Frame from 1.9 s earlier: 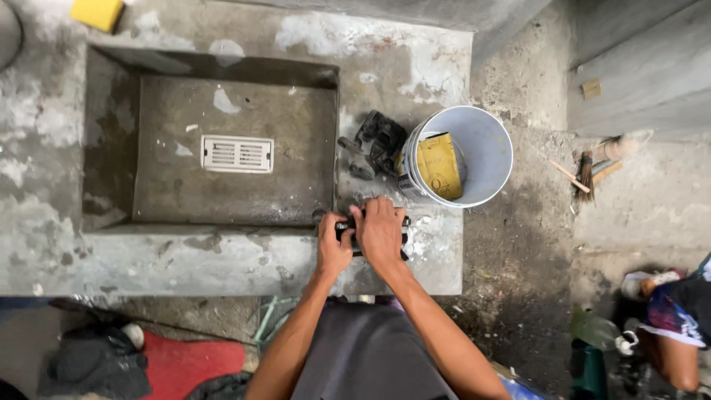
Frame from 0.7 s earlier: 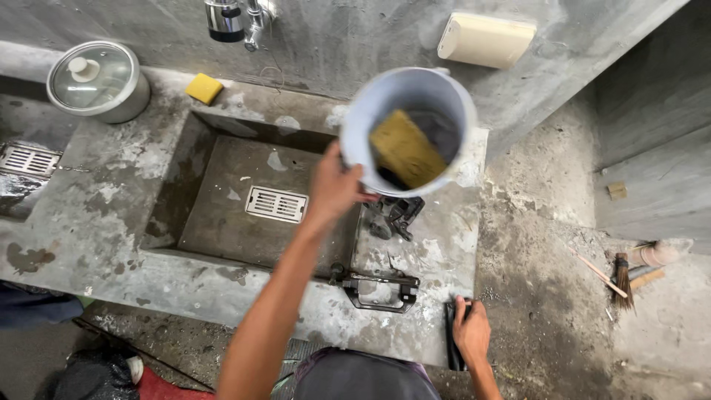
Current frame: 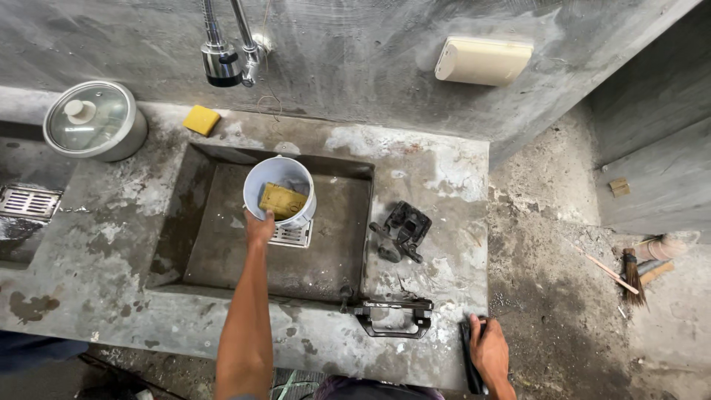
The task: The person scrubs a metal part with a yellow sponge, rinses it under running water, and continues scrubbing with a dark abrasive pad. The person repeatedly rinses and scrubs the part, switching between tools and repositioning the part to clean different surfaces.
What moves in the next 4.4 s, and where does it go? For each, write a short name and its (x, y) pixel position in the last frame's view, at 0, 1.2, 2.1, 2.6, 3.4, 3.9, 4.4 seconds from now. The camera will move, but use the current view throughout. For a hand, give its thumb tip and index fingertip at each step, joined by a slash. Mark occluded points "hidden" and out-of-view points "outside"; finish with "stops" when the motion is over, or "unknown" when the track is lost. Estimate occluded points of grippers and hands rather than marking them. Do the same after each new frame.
dark abrasive pad: (471, 356) (470, 348) (469, 349) (468, 348) (469, 349) (471, 353) (465, 305)
chrome faucet spray head: (222, 64) (222, 64) (227, 53) (237, 45) (239, 52) (237, 58) (237, 58)
left hand: (273, 207)/(242, 204) (219, 107)/(234, 111) (245, 59)/(236, 29) (250, 47)/(239, 30) (252, 48)/(234, 21) (279, 228)/(260, 211) (316, 290)/(310, 287)
right hand: (474, 316)/(481, 326) (475, 316)/(483, 324) (473, 313)/(481, 321) (474, 313)/(481, 320) (473, 312)/(481, 321) (474, 314)/(480, 323) (468, 269)/(475, 274)

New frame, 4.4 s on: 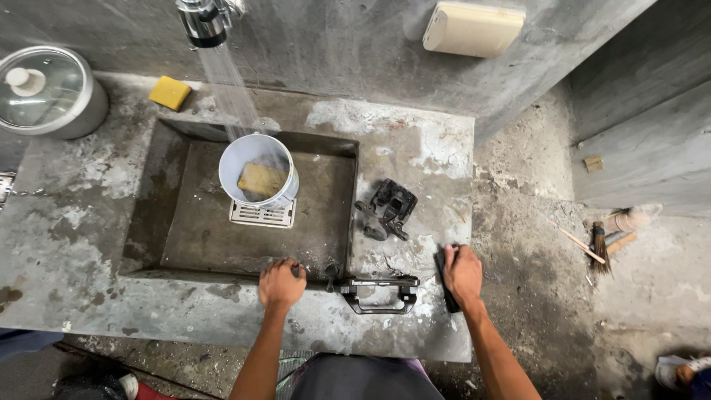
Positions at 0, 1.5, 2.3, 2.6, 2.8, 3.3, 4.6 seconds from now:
dark abrasive pad: (448, 279) (437, 312) (441, 286) (404, 282) (421, 286) (387, 282) (373, 281)
left hand: (300, 269)/(294, 267) (365, 290)/(359, 281) (368, 290)/(360, 282) (369, 289)/(359, 282) (368, 289)/(358, 282) (367, 287)/(356, 278) (366, 290)/(357, 276)
right hand: (451, 245)/(457, 249) (433, 277)/(442, 281) (406, 274)/(408, 269) (383, 279)/(377, 268) (391, 282)/(382, 272) (363, 290)/(364, 272) (357, 281)/(352, 268)

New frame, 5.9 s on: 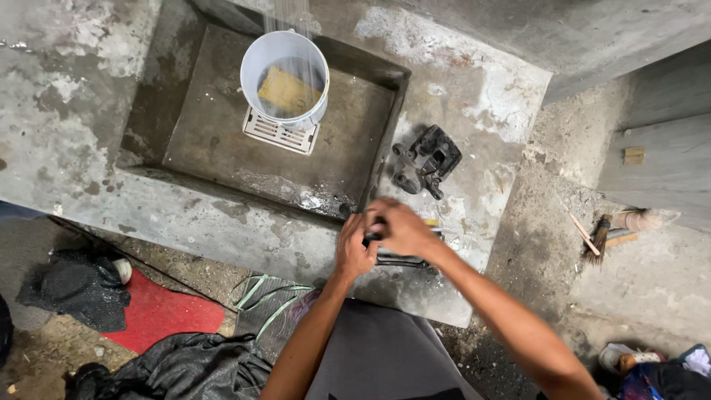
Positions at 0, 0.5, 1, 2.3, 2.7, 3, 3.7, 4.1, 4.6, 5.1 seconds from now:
dark abrasive pad: (400, 230) (397, 232) (422, 234) (457, 233) (451, 238) (455, 235) (423, 235) (472, 239) (455, 238) (438, 237)
left hand: (380, 236)/(371, 221) (376, 237)/(372, 222) (380, 236)/(373, 226) (385, 238)/(375, 229) (385, 238)/(375, 228) (382, 236)/(373, 226) (375, 235)/(369, 223) (383, 238)/(373, 229) (380, 238)/(371, 228) (425, 249)/(424, 221)
right hand: (383, 242)/(372, 219) (381, 235)/(375, 224) (398, 233)/(392, 225) (436, 235)/(432, 230) (430, 240)/(421, 231) (422, 235)/(417, 229) (393, 234)/(391, 228) (449, 234)/(440, 222) (451, 238)/(447, 236) (448, 238)/(450, 229)

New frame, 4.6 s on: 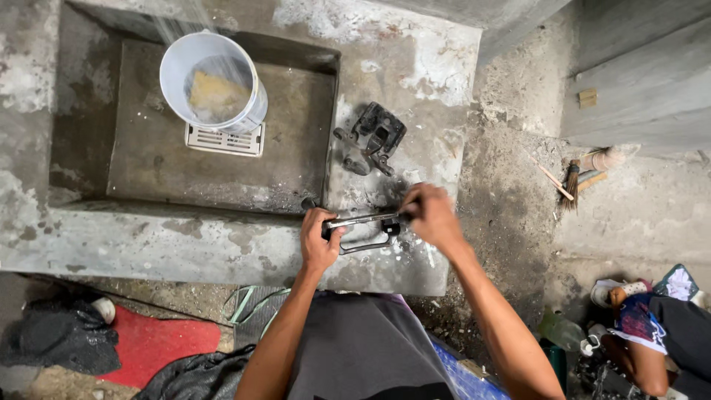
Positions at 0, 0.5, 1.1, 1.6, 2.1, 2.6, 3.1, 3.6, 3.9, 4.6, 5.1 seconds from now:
dark abrasive pad: (417, 211) (400, 213) (397, 218) (404, 215) (402, 219) (398, 218) (394, 234) (396, 215) (396, 219) (409, 237) (389, 239)
left hand: (344, 225)/(333, 217) (389, 227)/(383, 200) (380, 222)/(370, 214) stops
right hand: (413, 212)/(409, 210) (410, 213)/(410, 203) (410, 220)/(409, 208) (403, 215)/(402, 205) (402, 214)/(406, 206) (400, 216)/(402, 207) (397, 214)/(401, 205) (397, 211)/(399, 202) (398, 210)/(396, 207) (403, 210)/(403, 200) (400, 202)/(392, 196)

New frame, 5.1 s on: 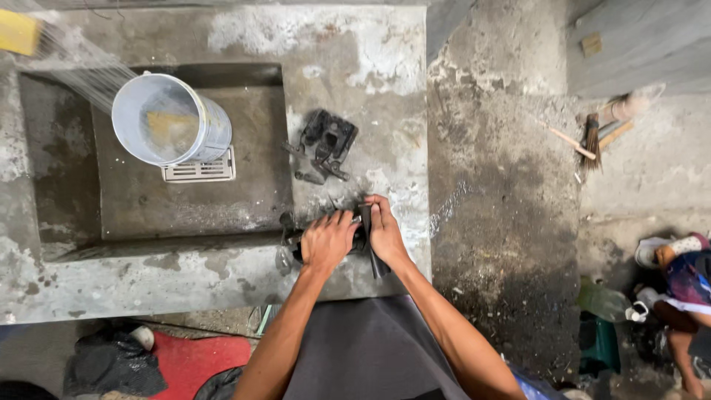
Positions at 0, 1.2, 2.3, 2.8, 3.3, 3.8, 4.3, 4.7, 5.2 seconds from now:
dark abrasive pad: (372, 240) (373, 236) (366, 234) (360, 230) (375, 235) (334, 233) (348, 233) (327, 240) (308, 238)
left hand: (357, 224)/(347, 216) (356, 225)/(345, 222) (354, 223)/(346, 218) (323, 233)/(311, 219) (325, 235)/(314, 223) (329, 235)/(318, 227) (331, 235)/(320, 228) (325, 232)/(319, 221) (318, 239)/(310, 215)
right hand: (376, 201)/(369, 195) (376, 201)/(374, 194) (373, 202)/(366, 196) (360, 207)/(365, 194) (362, 207)/(370, 195) (340, 217)/(347, 205) (333, 216)/(341, 205) (322, 224)/(330, 212) (302, 227)/(306, 214)

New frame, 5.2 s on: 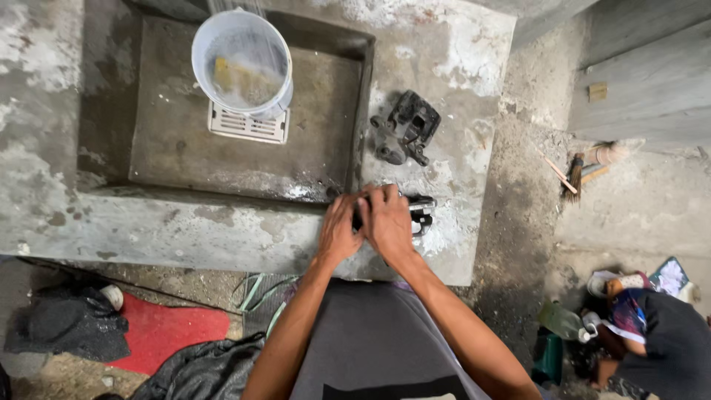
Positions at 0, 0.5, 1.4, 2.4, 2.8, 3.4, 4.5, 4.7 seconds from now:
metal caliper bracket: (389, 217) (374, 216) (386, 217) stops
dark abrasive pad: (363, 216) (377, 212) (421, 221) (421, 220) (420, 219) (422, 220) (415, 221) (415, 222)
black brake caliper body: (407, 127) (407, 127) (407, 127) (407, 127) (407, 127) (407, 127) (428, 43) (433, 34)
left hand: (364, 219)/(361, 193) (361, 222)/(354, 186) outside outside outside outside (418, 84)/(417, 21) (419, 85)/(413, 8)
right hand: (360, 204)/(366, 191) (376, 198)/(381, 186) (430, 189)/(439, 182) (430, 189)/(438, 181) (431, 189)/(438, 180) (429, 189)/(436, 182) (422, 192)/(430, 184) (421, 194)/(428, 186)

